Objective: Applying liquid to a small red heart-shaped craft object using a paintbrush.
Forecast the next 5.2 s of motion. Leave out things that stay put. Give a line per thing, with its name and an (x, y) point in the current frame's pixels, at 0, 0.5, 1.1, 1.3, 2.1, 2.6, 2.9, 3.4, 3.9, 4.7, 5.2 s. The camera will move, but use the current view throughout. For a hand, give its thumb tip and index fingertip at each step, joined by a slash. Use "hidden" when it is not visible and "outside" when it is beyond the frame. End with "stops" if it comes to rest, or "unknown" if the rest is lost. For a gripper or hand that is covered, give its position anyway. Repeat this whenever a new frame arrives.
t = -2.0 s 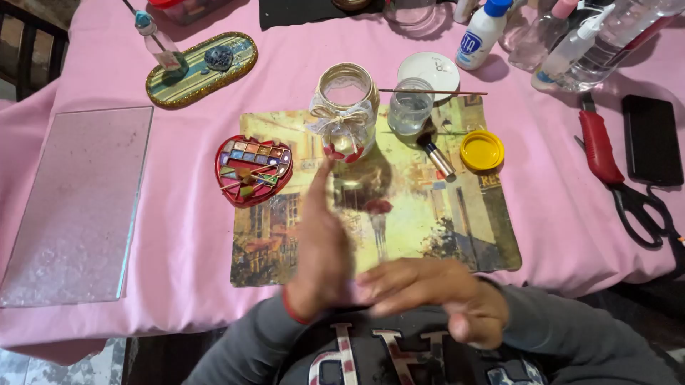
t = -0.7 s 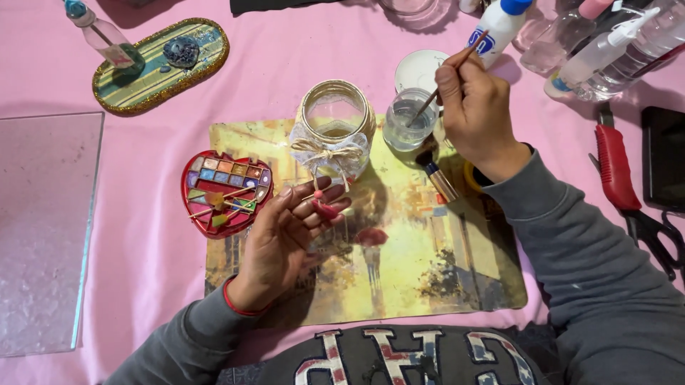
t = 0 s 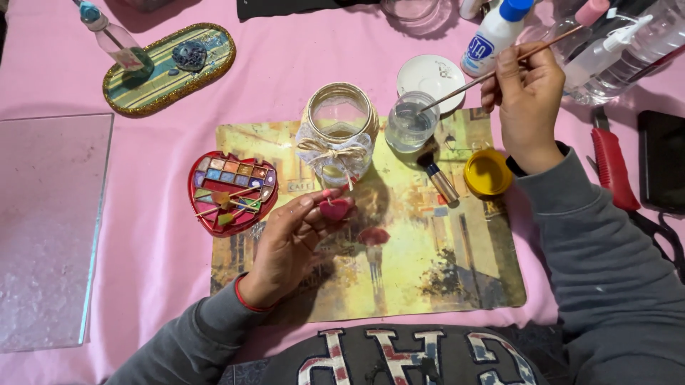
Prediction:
thin wooden paintbrush: (498, 71) (468, 102) (476, 217) (460, 237) (437, 232) (427, 239) (424, 238) (423, 239) (423, 244) (432, 244) (433, 246)
left hand: (307, 199)/(336, 188) (296, 206)/(329, 180) (286, 205)/(347, 196) (280, 203)/(350, 195) (270, 207)/(354, 196) stops
right hand: (502, 50)/(505, 59) (476, 78)/(477, 100) (463, 231)/(456, 213) (432, 234)/(426, 223) (409, 231)/(402, 224) (402, 236)/(395, 229) (400, 235)/(395, 227) (399, 235)/(394, 227) (397, 239)/(390, 231) (404, 237)/(401, 231) (403, 240)/(398, 236)

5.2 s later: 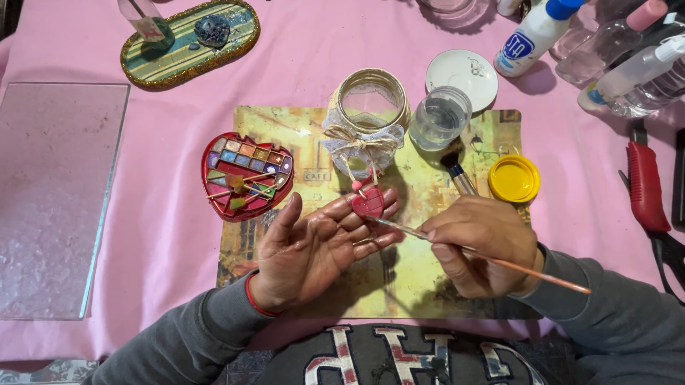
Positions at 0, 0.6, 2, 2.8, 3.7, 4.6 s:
thin wooden paintbrush: (473, 253) (489, 251) (481, 241) (461, 257) (475, 237) (483, 241)
right hand: (437, 244)/(433, 240) (451, 243)/(446, 236) (445, 229)/(442, 225) (435, 248)/(427, 239) (445, 226)/(444, 221) (450, 231)/(444, 227)

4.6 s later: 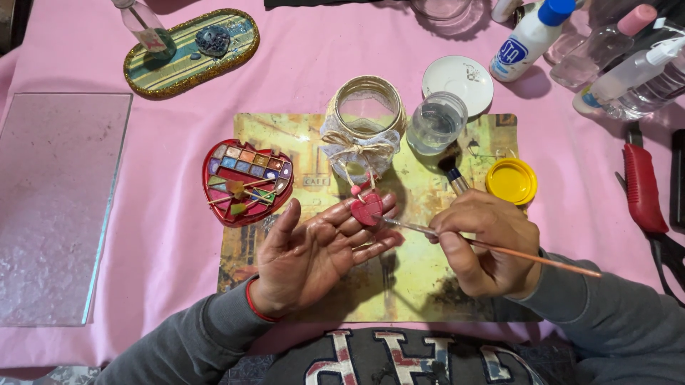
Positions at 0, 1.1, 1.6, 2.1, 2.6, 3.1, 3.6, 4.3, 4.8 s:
thin wooden paintbrush: (479, 244) (468, 248) (469, 253) (484, 247) (499, 124) (504, 108) (517, 94) (521, 163) (479, 241)
right hand: (447, 234)/(441, 230) (436, 242)/(429, 236) (435, 246)/(429, 239) (452, 237)/(443, 234) (480, 114)/(477, 123) (478, 101)/(475, 112) (514, 74)/(498, 90) (534, 154)/(521, 145) (443, 229)/(441, 220)

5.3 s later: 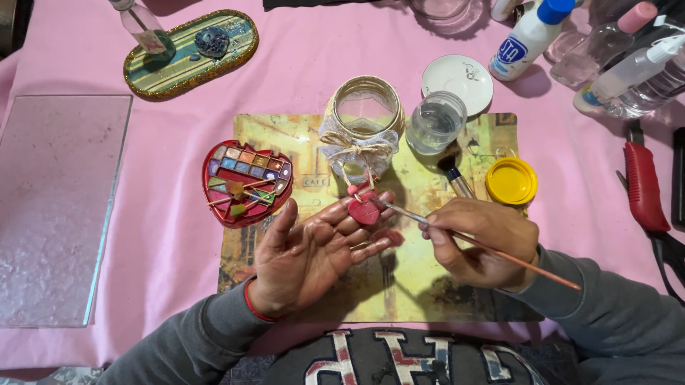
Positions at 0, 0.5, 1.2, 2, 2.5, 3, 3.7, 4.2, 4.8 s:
thin wooden paintbrush: (474, 243) (482, 251) (486, 251) (486, 249) (483, 258) (481, 249) (471, 251) (459, 244) (470, 249)
right hand: (432, 231)/(432, 221) (443, 236)/(439, 229) (448, 236)/(443, 235) (447, 236)/(444, 232) (442, 245)/(439, 242) (438, 235)/(433, 231) (434, 240)/(429, 237) (428, 237)/(424, 227) (435, 236)/(430, 233)

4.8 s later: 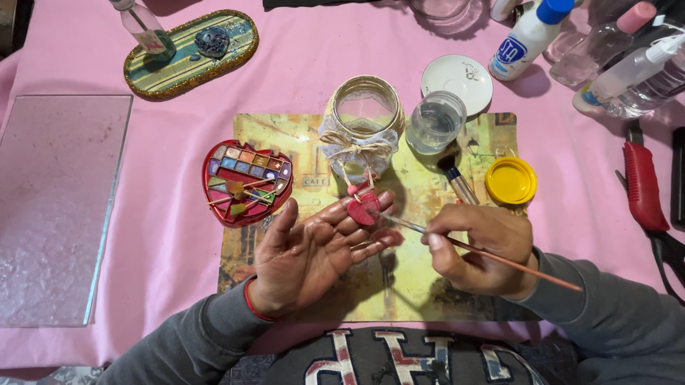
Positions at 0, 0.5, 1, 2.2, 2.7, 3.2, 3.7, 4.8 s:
thin wooden paintbrush: (471, 249) (470, 250) (457, 254) (481, 265) (475, 261) (481, 266) (507, 251) (487, 241)
left hand: (293, 201)/(379, 195) (292, 201)/(380, 195) (295, 201)/(380, 196) (292, 201)/(379, 193) (292, 201)/(380, 195) (290, 200)/(379, 194) (290, 196)/(381, 197) (286, 209)/(377, 210)
right hand: (435, 236)/(431, 233) (436, 239)/(430, 238) (422, 244)/(418, 236) (437, 248)/(436, 252) (435, 247)/(433, 249) (439, 249)/(438, 251) (460, 236)/(451, 238) (449, 235)/(438, 230)

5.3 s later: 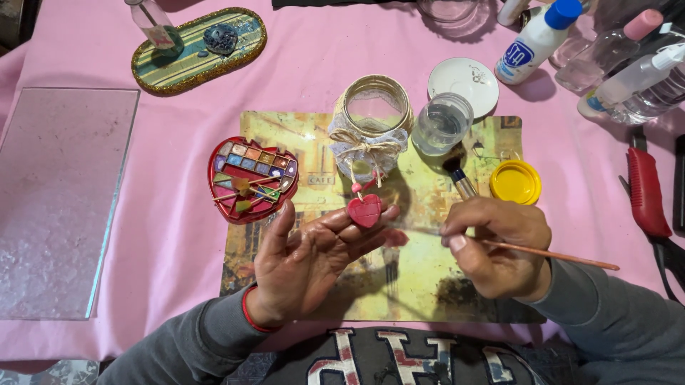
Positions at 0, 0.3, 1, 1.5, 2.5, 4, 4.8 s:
thin wooden paintbrush: (498, 245) (490, 245) (484, 237) (474, 237) (468, 245) (494, 241) (540, 229)
small red heart charm: (365, 211) (364, 209) (364, 209) (365, 209) (363, 210) (363, 210) (353, 186)
left hand: (288, 205)/(382, 205) (291, 205)/(382, 208) (292, 205)/(380, 209) (292, 205)/(383, 209) (294, 208)/(381, 207) (290, 209)/(383, 206) (292, 167)/(360, 180)
right hand: (458, 234)/(445, 232) (454, 238)/(445, 237) (446, 227)/(437, 222) (438, 231)/(430, 226) (430, 240)/(423, 230) (458, 233)/(446, 231) (508, 219)/(491, 213)

